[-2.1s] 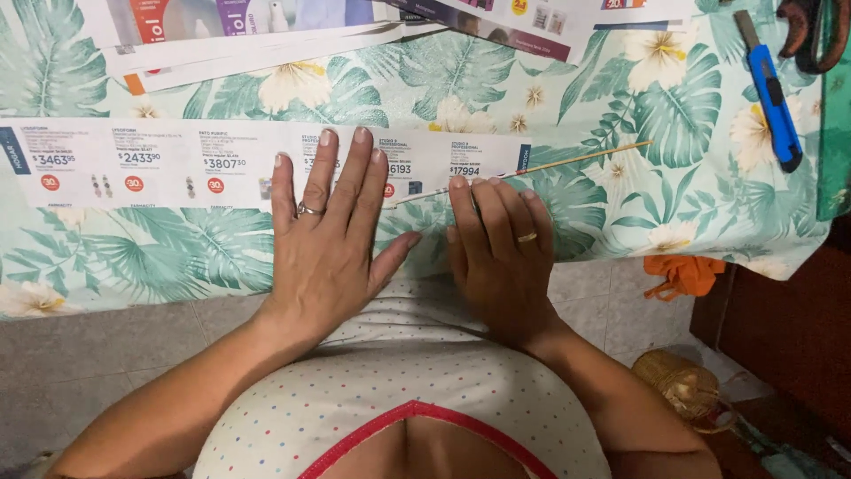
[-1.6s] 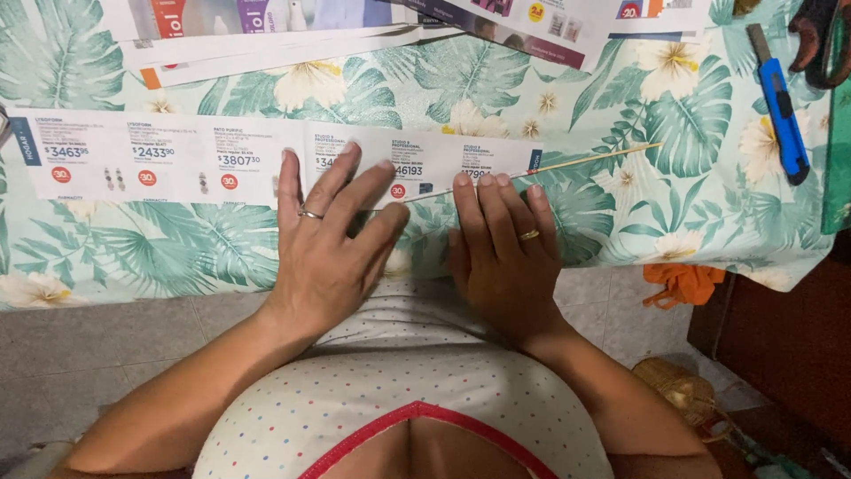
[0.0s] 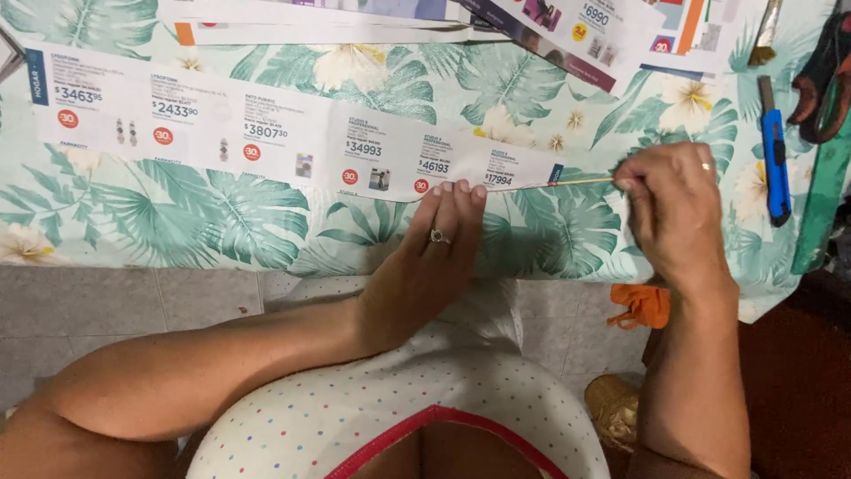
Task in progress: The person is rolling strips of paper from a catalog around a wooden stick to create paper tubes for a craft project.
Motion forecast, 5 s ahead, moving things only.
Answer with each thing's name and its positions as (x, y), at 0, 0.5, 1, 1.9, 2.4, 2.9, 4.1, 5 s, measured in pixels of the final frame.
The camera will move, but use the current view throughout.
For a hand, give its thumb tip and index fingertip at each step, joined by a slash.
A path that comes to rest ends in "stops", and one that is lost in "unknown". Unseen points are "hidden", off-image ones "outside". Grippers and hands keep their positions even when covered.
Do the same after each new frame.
white catalog strip with blue ends: (298, 138) (294, 139) (293, 139) (304, 142) (308, 139) (305, 137) (306, 139) (322, 137)
thin wooden stick: (495, 190) (494, 192) (488, 197) (495, 194) (499, 196) (497, 198) (497, 196) (527, 209)
left hand: (458, 214)/(481, 186) (457, 220)/(479, 189) (462, 223)/(477, 191) (394, 202)/(427, 194) (435, 194)/(428, 201) (434, 193)/(428, 200) (421, 200)/(446, 206) (461, 210)/(462, 215)
right hand: (627, 169)/(623, 178) (622, 172)/(620, 179) (511, 184)/(521, 209) (503, 174)/(503, 195) (499, 184)/(499, 193) (512, 181)/(498, 193) (493, 191)/(492, 194) (565, 206)/(561, 201)

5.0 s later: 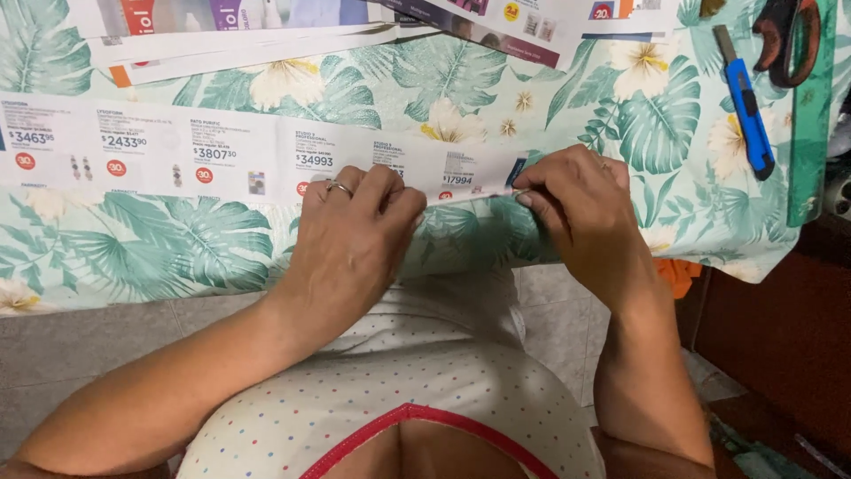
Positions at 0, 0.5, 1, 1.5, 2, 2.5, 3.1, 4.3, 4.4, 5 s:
left hand: (411, 208)/(413, 213) (415, 214)/(428, 214) (434, 201)/(446, 205) (407, 209)/(453, 214) (429, 207)/(461, 208) (432, 191)/(455, 203) (445, 214)/(462, 197) (407, 210)/(407, 194) (404, 210)/(399, 195) (379, 204)/(367, 201)
right hand: (518, 189)/(515, 185) (493, 203)/(489, 199) (525, 189)/(531, 195) (493, 242)/(498, 234) (501, 205)/(502, 201) (499, 199)/(509, 203) (496, 199)/(507, 201) (445, 234)/(450, 196) (446, 233)/(448, 198) (449, 224)/(446, 190)

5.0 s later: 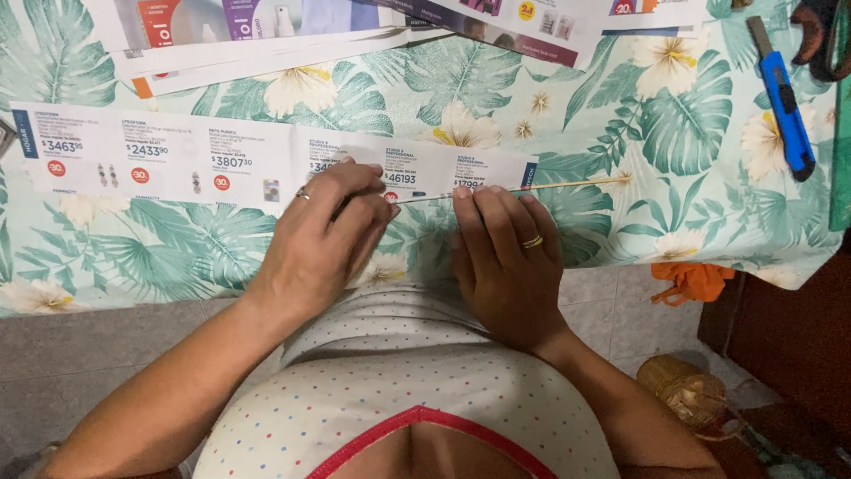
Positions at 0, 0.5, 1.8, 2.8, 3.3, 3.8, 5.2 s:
thin wooden stick: (485, 193) (487, 194) (501, 196) (468, 211) (468, 215) (455, 216) (497, 200)
left hand: (388, 208)/(376, 205) (390, 205)/(378, 197) (409, 209)/(412, 199) (419, 213)/(419, 211) (423, 214)/(429, 214) (429, 224)/(416, 199) (357, 197)/(361, 146)
right hand: (460, 228)/(457, 193) (461, 227)/(459, 199) (577, 185)/(575, 180) (498, 219)/(486, 208) (496, 223)/(492, 214) (483, 205)/(492, 202) (579, 205)/(582, 195)

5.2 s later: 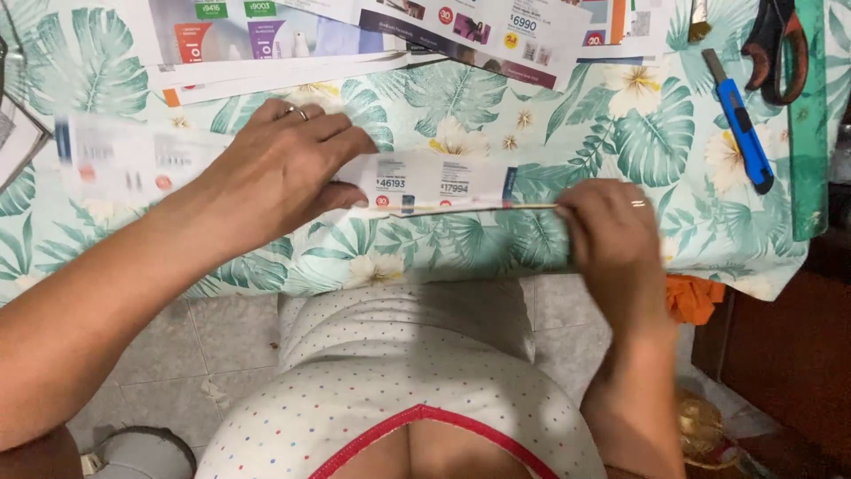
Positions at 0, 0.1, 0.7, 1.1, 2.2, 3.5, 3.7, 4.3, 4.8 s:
white catalog strip with blue ends: (282, 168) (278, 167) (597, 13) hidden hidden hidden hidden hidden hidden
thin wooden stick: (485, 208) (549, 195) outside (694, 54) (455, 206) (508, 206) stops
catalog strip with purple and pink border: (459, 27) (459, 27) (459, 27) outside (322, 182) (329, 186) stops
left hand: (358, 201)/(363, 155) (357, 193)/(361, 160) outside (416, 54)/outside (387, 172)/(391, 135) (510, 213)/(516, 208) (513, 219)/(521, 206) (507, 207)/(518, 203) (492, 215)/(507, 203)
right hand: (558, 211)/(561, 203) (595, 203)/(592, 197) outside/(742, 8) outside (527, 205)/(515, 201) (539, 209)/(542, 207) (539, 206)/(543, 204) (546, 201)/(540, 203) (545, 192)/(545, 199)

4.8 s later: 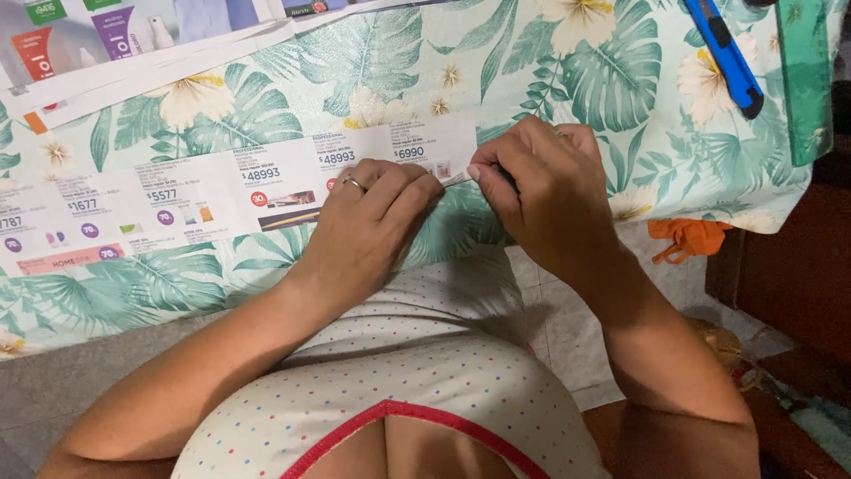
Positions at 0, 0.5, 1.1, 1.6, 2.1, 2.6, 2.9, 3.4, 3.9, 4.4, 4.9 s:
thin wooden stick: (443, 184) (431, 186) (433, 189) (429, 188) (431, 184) (429, 181) (428, 182) (424, 186) (408, 186) (404, 187) (409, 193)
left hand: (422, 198)/(437, 181) (425, 190)/(436, 185) (420, 192)/(434, 186) (416, 194)/(422, 175) (412, 190)/(425, 182) (414, 191)/(417, 175) (400, 196)/(423, 180) (415, 203)/(412, 188) (392, 218)/(399, 173) (386, 216)/(375, 187) (387, 198)/(384, 201)
right hand: (480, 161)/(482, 169) (513, 144)/(505, 148) (450, 177)/(455, 177) (450, 163)/(458, 168) (443, 166)/(462, 170) (439, 159)/(463, 167) (439, 159)/(467, 167) (494, 197)/(458, 169) (421, 224)/(416, 176) (421, 214)/(413, 178) (453, 189)/(454, 180)

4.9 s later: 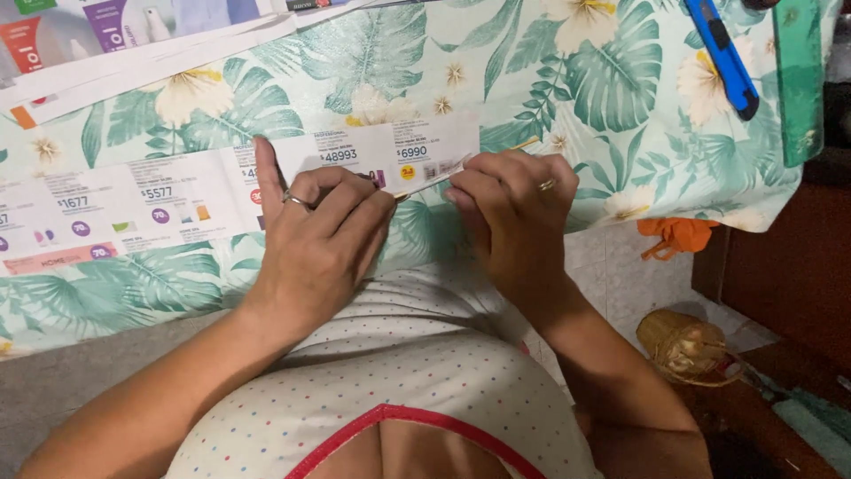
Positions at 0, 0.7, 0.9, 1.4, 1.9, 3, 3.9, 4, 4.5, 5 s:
left hand: (389, 197)/(387, 200) (396, 190)/(387, 193) (394, 186)/(386, 195) (389, 196)/(399, 188) (396, 198)/(397, 184) (394, 189)/(382, 186) (389, 185)/(396, 174) (401, 187)/(389, 182) (385, 196)/(374, 205) (374, 198)/(385, 197)
right hand: (457, 189)/(458, 179) (428, 176)/(445, 176) (424, 168)/(446, 175) (446, 177)/(473, 160) (420, 190)/(428, 187) (400, 177)/(433, 176) (421, 211)/(415, 196) (428, 193)/(420, 198) (421, 167)/(418, 187) (398, 172)/(417, 186)

